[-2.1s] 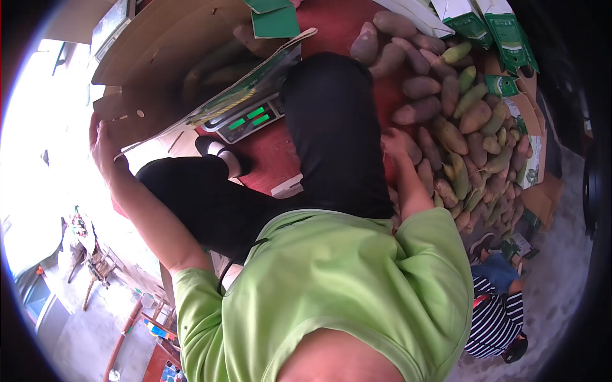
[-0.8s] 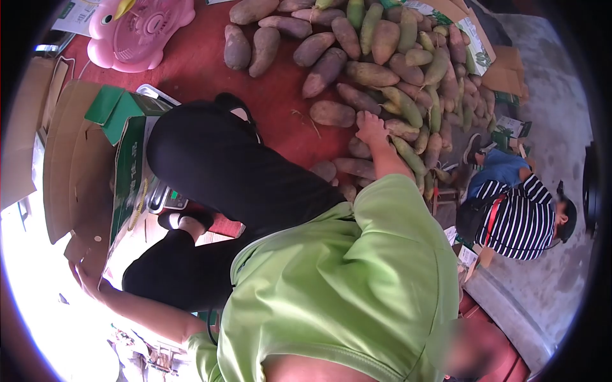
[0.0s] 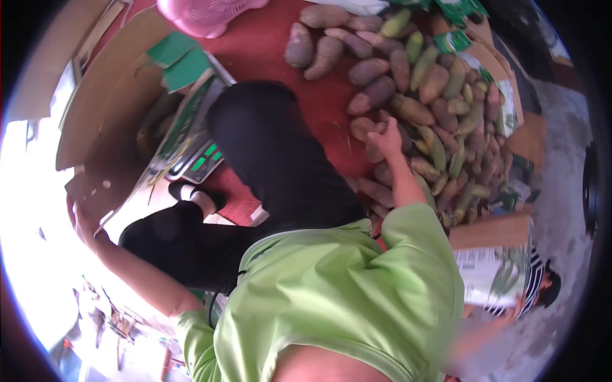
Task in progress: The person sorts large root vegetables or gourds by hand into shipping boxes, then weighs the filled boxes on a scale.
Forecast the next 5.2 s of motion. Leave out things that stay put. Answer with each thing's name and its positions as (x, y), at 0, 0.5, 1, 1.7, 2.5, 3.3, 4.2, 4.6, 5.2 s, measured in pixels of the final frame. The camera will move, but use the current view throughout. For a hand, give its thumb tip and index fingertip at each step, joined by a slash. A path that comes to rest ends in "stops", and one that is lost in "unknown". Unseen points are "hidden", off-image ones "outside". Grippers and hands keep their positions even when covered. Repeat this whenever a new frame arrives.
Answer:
open green and white cardboard box of radishes: (143, 119) (136, 131) (128, 134) (145, 137) (139, 128) (130, 137) (149, 277) (130, 276) (130, 276)
thick pinkish-brown radish: (376, 143) (317, 10) (133, 124) (175, 130) (175, 130) (175, 130) hidden hidden hidden
left hand: (78, 202)/(77, 194) (77, 200)/(70, 193) (78, 201)/(70, 194) (72, 207)/(70, 199) (91, 186)/(103, 183) (86, 217)/(99, 206) (154, 317)/(160, 309) (136, 326)/(137, 323) (88, 235)/(79, 222)
right hand: (370, 134)/(385, 120) outside (78, 98)/(87, 74) (201, 18)/(203, 14) (193, 50)/(187, 50) (157, 60)/(149, 53) (132, 239)/(129, 231) (132, 170)/(130, 161) outside

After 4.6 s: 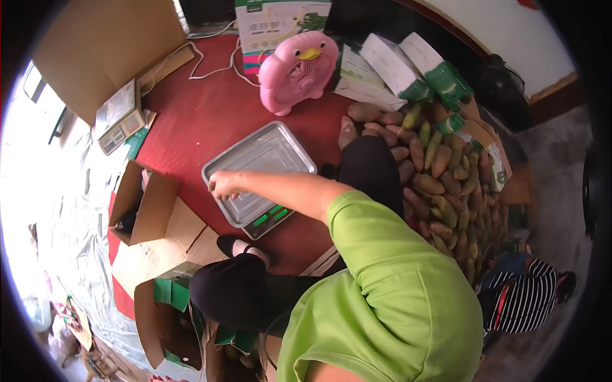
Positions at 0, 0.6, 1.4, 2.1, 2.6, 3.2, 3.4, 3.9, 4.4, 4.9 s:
green and white printed cardboard box: (395, 69) (395, 69) (395, 69) (392, 62) (389, 66) (385, 58) (382, 48) (400, 57) (430, 92) (343, 59)
left hand: (147, 368)/(146, 365) (228, 212)/(225, 194) (280, 177)/(279, 165) (274, 174)/(272, 163) (280, 169)/(278, 161) (276, 175)/(275, 166) (278, 176)/(275, 167) (274, 189)/(271, 176) (268, 199)/(265, 184) (235, 185)/(198, 159)
right hand: (217, 199)/(210, 192) (350, 91)/(346, 88) (407, 103)/(413, 99) (373, 67)/(375, 63) (410, 86)/(417, 89) (402, 70)/(415, 73) (403, 57)/(413, 60) (443, 51)/(447, 48) (465, 54)/(469, 54) (442, 18)/(443, 21)

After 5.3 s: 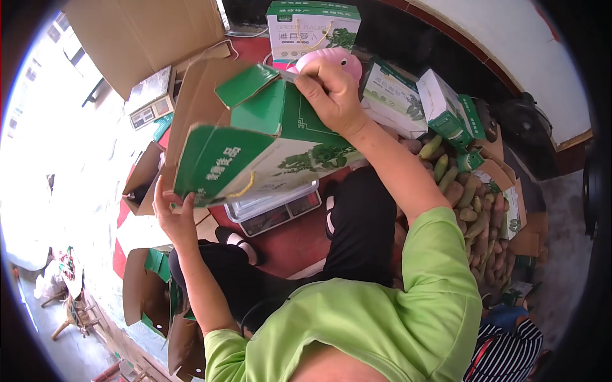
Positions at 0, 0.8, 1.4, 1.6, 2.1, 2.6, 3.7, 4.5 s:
green and white printed cardboard box: (263, 134) (235, 139) (250, 159) (255, 155) (270, 154) (266, 164) (272, 165) (270, 153)
left hand: (194, 198)/(155, 178) (208, 198)/(209, 184) (242, 193)/(247, 182) (248, 192)/(252, 181) (213, 193)/(213, 185) (204, 200)/(206, 197) (209, 203)/(212, 198) (206, 201)/(211, 199)
right hand: (295, 81)/(304, 81) (306, 93)/(306, 94) (318, 125)/(312, 123) (322, 113)/(318, 111) (313, 103)/(314, 101) (368, 126)/(363, 122) (382, 281)/(386, 274) (387, 272)/(390, 268)

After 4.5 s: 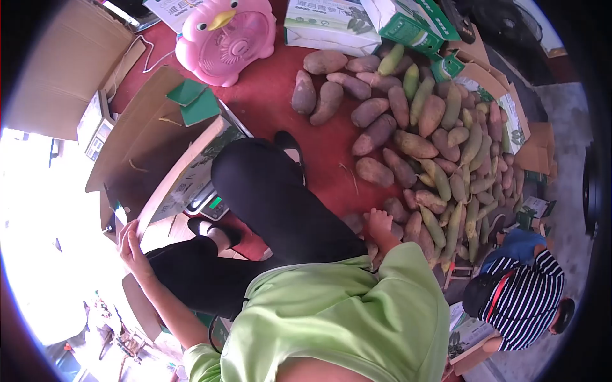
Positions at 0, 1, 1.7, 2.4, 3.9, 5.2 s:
green and white printed cardboard box: (164, 153) (152, 180) (154, 165) (167, 155) (157, 178) (157, 165)
brownish-purple radish: (390, 228) (108, 132) hidden hidden hidden hidden
small pinkish-brown radish: (412, 228) (412, 228) (412, 228) (412, 228) (398, 207) hidden
left hand: (128, 230)/(136, 223) (141, 238)/(136, 226) (140, 240)/(136, 229) (130, 237)/(134, 224) stops
right hand: (371, 220)/(374, 213) (116, 151)/(96, 110) (147, 159)/(139, 143) (381, 194)/(384, 188) (391, 212)/(411, 204) (274, 111)/(279, 93)

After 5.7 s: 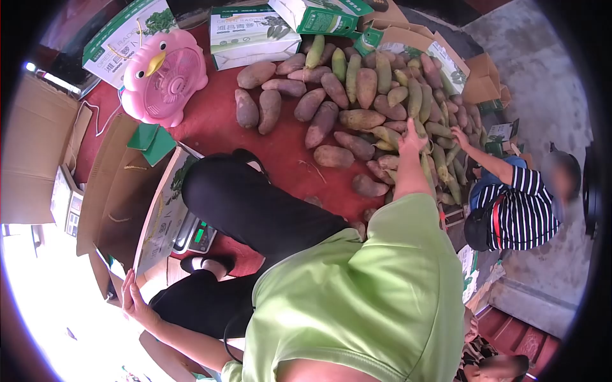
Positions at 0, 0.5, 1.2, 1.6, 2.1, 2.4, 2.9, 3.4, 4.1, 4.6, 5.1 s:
green and white printed cardboard box: (137, 205) (137, 204) (141, 198) (142, 199) (147, 195) (146, 198) (140, 201) (126, 214) (121, 228) (131, 207) (137, 204)
yellow-green and brown radish: (361, 119) (361, 119) (361, 119) (361, 119) (361, 119) (361, 119) (360, 118) (308, 125) (98, 225) hidden hidden
left hand: (131, 283)/(132, 274) (130, 284)/(130, 273) (128, 283)/(131, 273) (122, 287)/(130, 275) (116, 289)/(129, 278) (118, 290)/(130, 278) (122, 281)/(130, 274) (126, 280)/(130, 274) (128, 281)/(131, 276) (123, 282)/(131, 275) (119, 283)/(129, 273)
right hand: (408, 119)/(424, 132) (419, 120)/(431, 139) (318, 155)/(320, 153) (346, 122)/(345, 129) (358, 128)/(359, 132) (372, 129)/(371, 128) (363, 138)/(359, 135) (320, 112)/(316, 114) (79, 219)/(81, 213) (159, 138)/(155, 131) (317, 162)/(315, 158)

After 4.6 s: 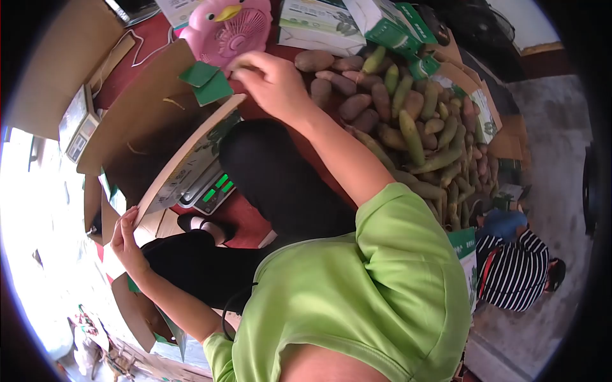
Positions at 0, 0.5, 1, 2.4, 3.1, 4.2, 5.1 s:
green and white printed cardboard box: (163, 138) (168, 139) (172, 137) (166, 137) (151, 145) (170, 141) (163, 139)
long green radish with a thin root: (373, 149) (373, 149) (373, 149) (377, 155) (290, 43) hidden hidden
right hand: (238, 74)/(235, 67) (350, 160)/(348, 156) (362, 151)/(362, 148) (348, 148)/(346, 145) (312, 27)/(309, 2) (340, 167)/(341, 162) (402, 171)/(414, 173)

